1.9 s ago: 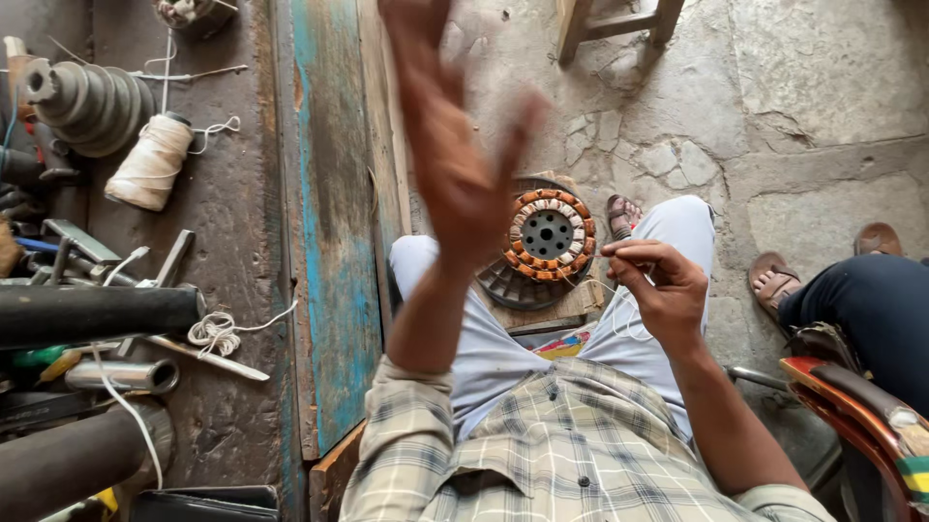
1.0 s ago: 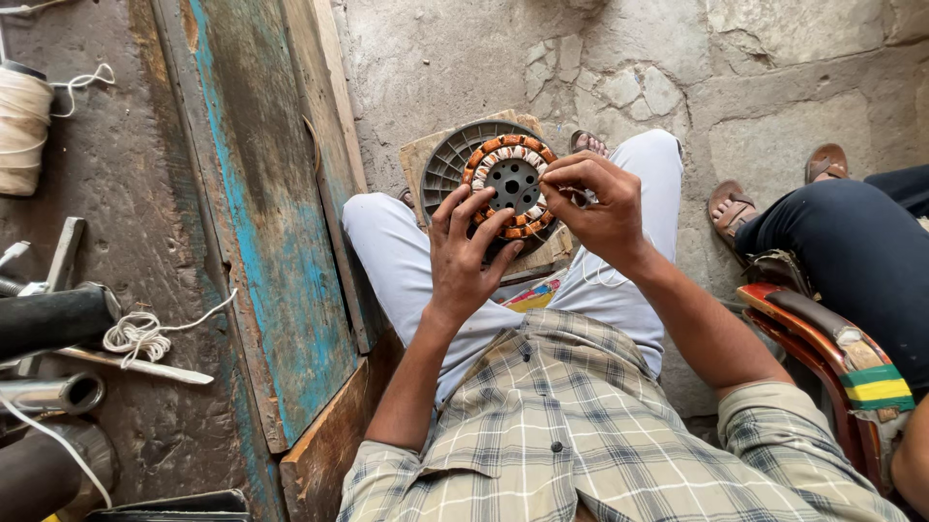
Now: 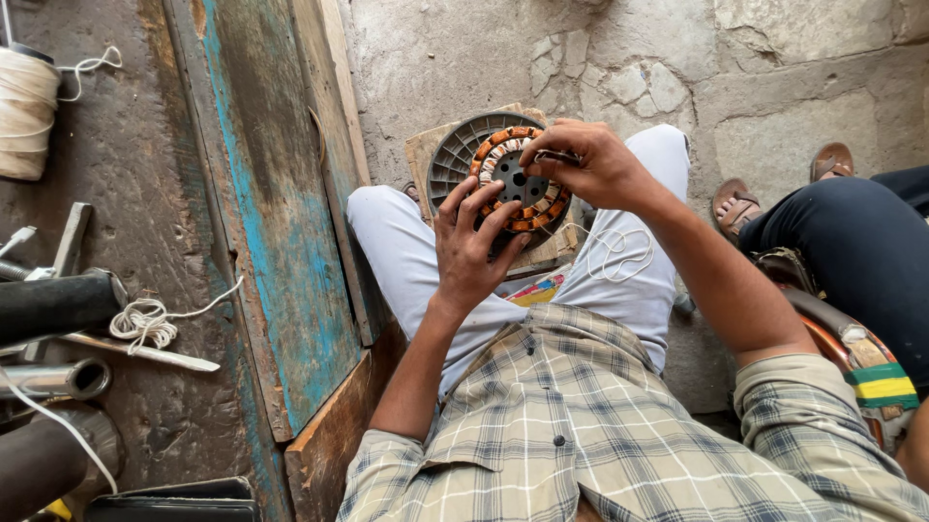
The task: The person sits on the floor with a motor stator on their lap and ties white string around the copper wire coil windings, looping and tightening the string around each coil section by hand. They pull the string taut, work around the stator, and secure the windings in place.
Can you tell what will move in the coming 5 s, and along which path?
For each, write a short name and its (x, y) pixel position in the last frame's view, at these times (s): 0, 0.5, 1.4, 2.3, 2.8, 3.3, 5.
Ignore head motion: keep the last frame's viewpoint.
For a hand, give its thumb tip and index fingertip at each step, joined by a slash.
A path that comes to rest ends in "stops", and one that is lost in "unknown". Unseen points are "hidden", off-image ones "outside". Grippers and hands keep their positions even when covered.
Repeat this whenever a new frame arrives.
left hand: (527, 237)/(517, 205) (526, 236)/(517, 204) (526, 237)/(516, 205) (527, 235)/(516, 205) (540, 238)/(540, 228) (539, 213)/(534, 189) (543, 232)/(541, 202)
right hand: (532, 170)/(525, 159) (528, 167)/(521, 154) (540, 159)/(532, 143) (523, 158)/(516, 143) (521, 198)/(511, 178) (643, 303)/(633, 300) unknown

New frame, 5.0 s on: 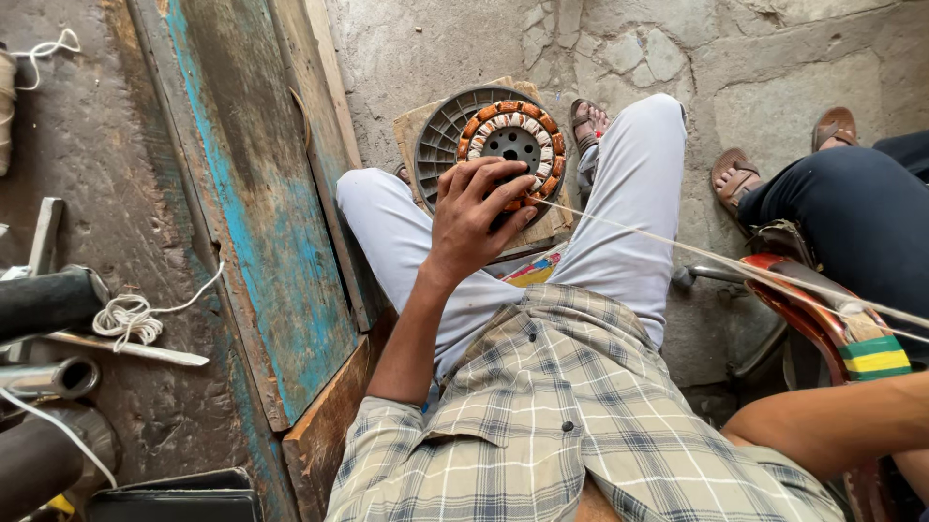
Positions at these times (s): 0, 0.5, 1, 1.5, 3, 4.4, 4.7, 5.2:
white binding string: hidden (628, 230) (609, 235) (550, 242) (572, 238) (579, 242) (615, 251) (693, 269)
left hand: (533, 211)/(529, 179) (533, 212)/(521, 180) (536, 211)/(526, 176) (538, 207)/(529, 177) (531, 210)/(524, 182) (533, 209)/(528, 182) (545, 221)/(544, 191) (603, 316)/(592, 301)

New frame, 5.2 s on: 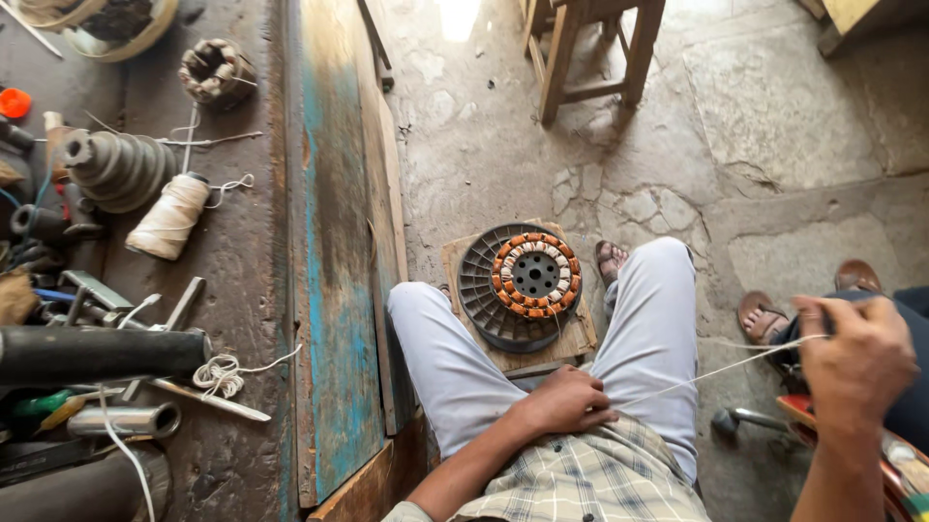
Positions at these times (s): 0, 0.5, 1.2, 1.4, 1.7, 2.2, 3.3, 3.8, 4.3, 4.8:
white binding string: (697, 377) (599, 349) (602, 340) (640, 343) (722, 332) (612, 347) (642, 340) (584, 327) (569, 306) (562, 297)
left hand: (619, 420)/(610, 407) (610, 382)/(609, 378) (610, 362)/(612, 361) (611, 383)/(603, 386) (616, 391)/(610, 381) (623, 394)/(617, 333) (558, 356)/(569, 346) (544, 332)/(541, 332) (537, 309)/(534, 312) (541, 318)/(538, 319)
right hand: (794, 306)/(813, 310) (590, 343)/(579, 323) (619, 359)/(601, 328) (735, 275)/(722, 260) (904, 261)/(893, 252) (627, 387)/(622, 393) (576, 375)/(570, 343) (577, 329)/(585, 321) (558, 286)/(570, 281) (544, 270)/(554, 267)

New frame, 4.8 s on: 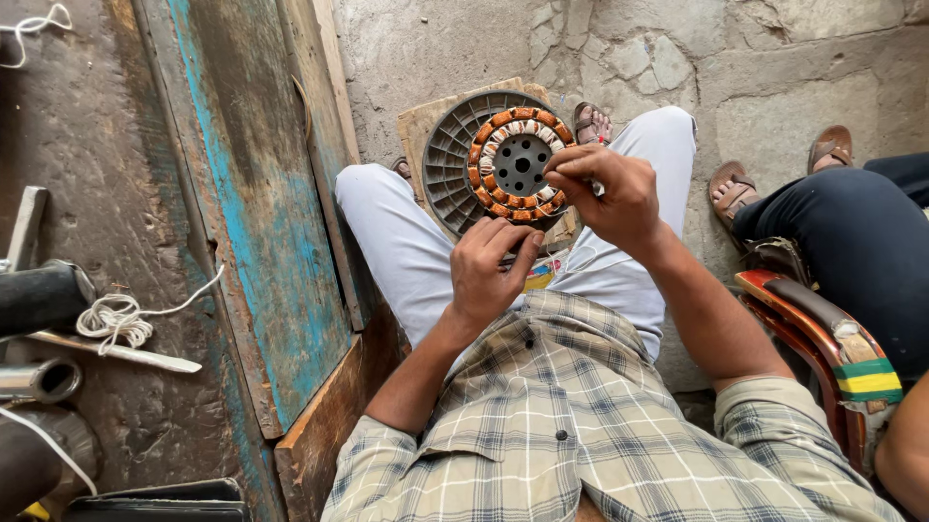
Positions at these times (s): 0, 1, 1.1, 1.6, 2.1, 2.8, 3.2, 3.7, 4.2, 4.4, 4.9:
white binding string: (569, 210) (544, 242) (561, 249) (655, 248) (699, 211) (697, 281) (574, 230) (587, 251) (562, 225) stops
left hand: (538, 234)/(533, 235) (551, 269)/(547, 253) (540, 258)/(536, 241) (543, 206)/(547, 188) (544, 209)/(546, 190) (540, 212)/(542, 191) (541, 216)/(542, 190) (543, 227)/(540, 190) stops
right hand: (547, 172)/(562, 168) (562, 276)/(548, 250) (598, 302)/(592, 283) (802, 245)/(839, 225) (886, 216)/(841, 217) (908, 407)/(885, 389) (598, 256)/(608, 205) (598, 279)/(574, 274) (617, 238)/(587, 270) (600, 250)/(581, 276) (572, 263)/(567, 280)

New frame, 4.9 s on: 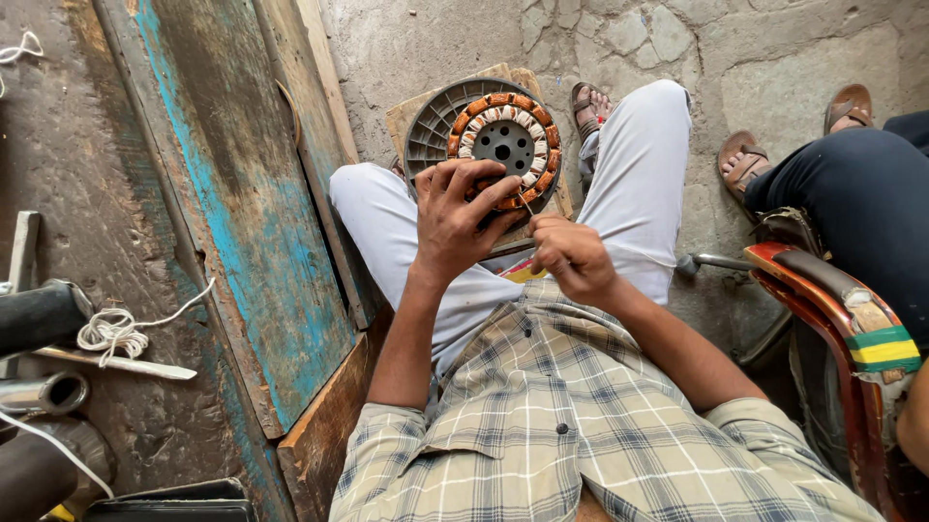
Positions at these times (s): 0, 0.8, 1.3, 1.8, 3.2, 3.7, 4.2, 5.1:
white binding string: (531, 215) (542, 231) (584, 266) (681, 264) (680, 227) (634, 244) (695, 240) (569, 226)
left hand: (518, 215)/(514, 179) (200, 65)/(242, 31) (588, 299)/(599, 241) (610, 313)/(613, 287) (618, 286)/(619, 246) (626, 292)/(614, 285) (569, 288)/(564, 287) (539, 247)/(535, 241)
right hand: (545, 251)/(546, 269) (563, 258)/(557, 278) (578, 291)/(577, 280) (754, 206)/(752, 184) (815, 213)/(806, 179) (748, 209)/(737, 179) outside (570, 242)/(573, 224)

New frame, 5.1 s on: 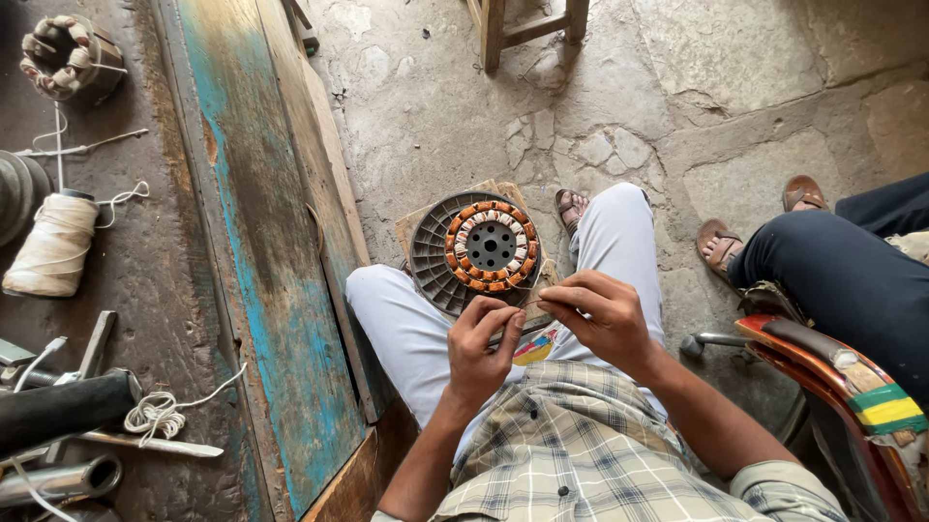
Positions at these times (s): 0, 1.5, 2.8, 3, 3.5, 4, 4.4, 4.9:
white binding string: (540, 294) (544, 304) (525, 278) (555, 300) (556, 284) (552, 300) (548, 318) (526, 295)
left hand: (519, 314)/(516, 310) (475, 298)/(469, 288) (511, 320)/(502, 309) (500, 297)/(492, 281) (501, 278)/(501, 262) stops
right hand: (542, 306)/(542, 291) (504, 241)/(502, 237) (534, 345)/(517, 320) (647, 314)/(639, 312) (597, 302)/(595, 264) unknown

